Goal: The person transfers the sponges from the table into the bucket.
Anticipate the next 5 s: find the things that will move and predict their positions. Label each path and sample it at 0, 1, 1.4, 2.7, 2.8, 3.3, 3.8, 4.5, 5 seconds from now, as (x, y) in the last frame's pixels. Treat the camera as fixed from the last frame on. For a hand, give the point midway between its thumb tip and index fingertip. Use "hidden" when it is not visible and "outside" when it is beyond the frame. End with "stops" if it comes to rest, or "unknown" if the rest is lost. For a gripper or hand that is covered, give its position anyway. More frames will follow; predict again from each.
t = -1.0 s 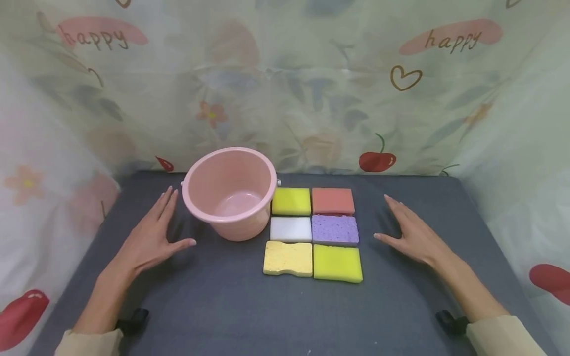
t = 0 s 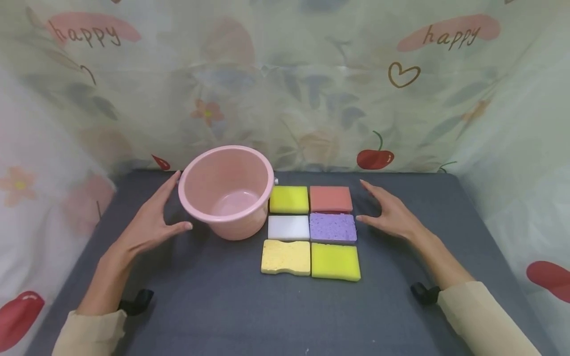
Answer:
pink sponge: (330, 199) (330, 199) (331, 199) (331, 182) (329, 181) (320, 170) (305, 162) (279, 155) (254, 156)
left hand: (192, 198) (199, 191) stops
right hand: (356, 200) (339, 197) (337, 197) (338, 180) (337, 179) (330, 169) (315, 160) (289, 153) (266, 152)

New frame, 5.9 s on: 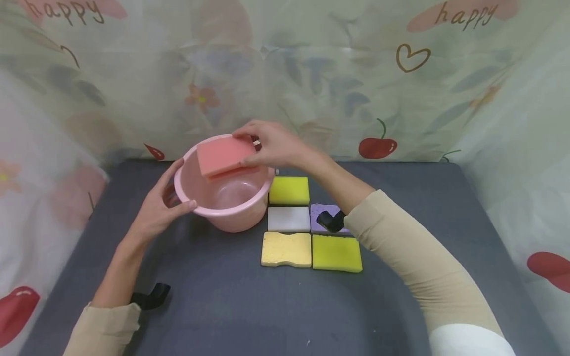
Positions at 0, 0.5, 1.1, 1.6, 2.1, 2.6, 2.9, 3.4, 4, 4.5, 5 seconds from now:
pink sponge: (228, 157) (226, 159) (224, 165) (221, 166) (223, 172) (224, 176) (226, 179) (234, 199) stops
right hand: (238, 150) (236, 154) (232, 159) (229, 160) (228, 166) (234, 168) (235, 171) (228, 163) (234, 158) (262, 157) (291, 165)

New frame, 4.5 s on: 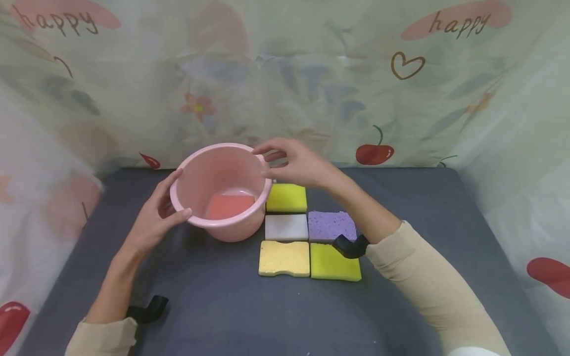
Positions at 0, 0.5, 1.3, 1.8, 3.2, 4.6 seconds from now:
purple sponge: (331, 226) (331, 226) (331, 226) (331, 226) (332, 225) (323, 195)
right hand: (259, 165) (288, 172) (312, 195) (327, 209) (335, 225) (332, 201)

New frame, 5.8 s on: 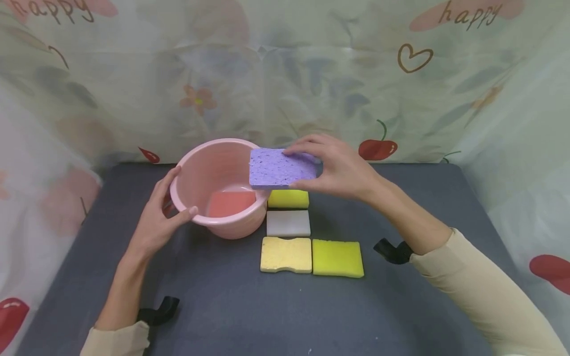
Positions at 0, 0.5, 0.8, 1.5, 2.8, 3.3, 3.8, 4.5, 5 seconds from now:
purple sponge: (283, 169) (262, 169) (246, 171) (225, 178) (229, 206) stops
right hand: (288, 172) (267, 172) (252, 174) (230, 180) (225, 196) (232, 186) (261, 189) (296, 211) (320, 225)

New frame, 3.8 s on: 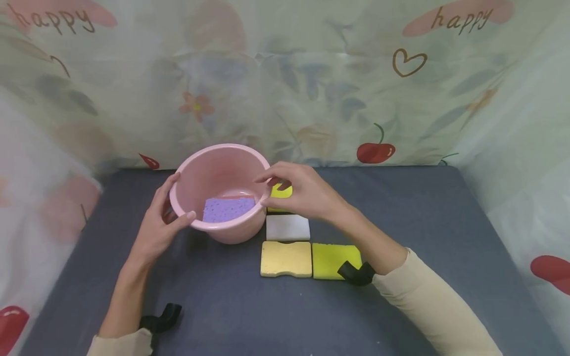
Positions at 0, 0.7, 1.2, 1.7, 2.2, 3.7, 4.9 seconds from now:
yellow sponge with green scouring pad: (336, 261) (336, 261) (336, 261) (336, 261) (336, 261) (337, 224) (288, 184)
right hand: (260, 193) (295, 214) (319, 228) (331, 246) (334, 259) (333, 234) (289, 193)

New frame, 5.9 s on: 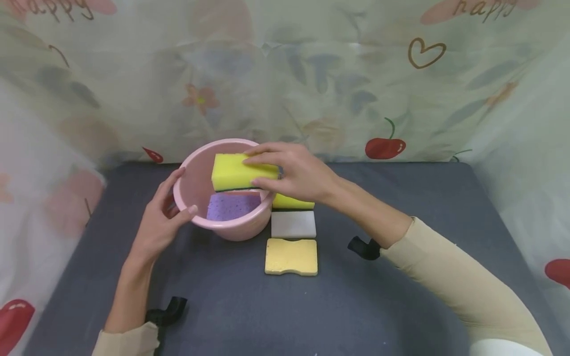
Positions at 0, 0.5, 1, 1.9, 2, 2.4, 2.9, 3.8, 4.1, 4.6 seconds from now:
yellow sponge with green scouring pad: (245, 172) (231, 174) (226, 173) (234, 182) (235, 183) (236, 183) stops
right hand: (250, 175) (236, 175) (230, 175) (234, 177) (234, 178) (234, 177) (251, 171) (284, 171) (294, 174) (301, 181)

